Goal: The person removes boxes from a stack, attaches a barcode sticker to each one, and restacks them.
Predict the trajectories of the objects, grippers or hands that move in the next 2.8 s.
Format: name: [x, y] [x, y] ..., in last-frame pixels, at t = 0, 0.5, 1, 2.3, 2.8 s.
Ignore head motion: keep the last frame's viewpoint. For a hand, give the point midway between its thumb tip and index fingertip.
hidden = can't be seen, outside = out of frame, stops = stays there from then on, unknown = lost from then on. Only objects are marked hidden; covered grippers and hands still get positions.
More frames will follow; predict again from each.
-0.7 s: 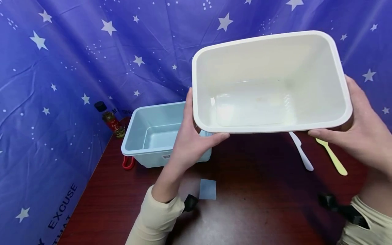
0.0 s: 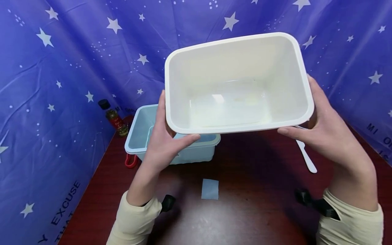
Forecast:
white plastic box: [238, 86] [210, 89] [185, 92] [171, 117] [173, 123]
left hand: [185, 111] [163, 112] [142, 113] [141, 125] [145, 132]
right hand: [290, 104] [262, 100] [233, 100] [207, 116] [205, 128]

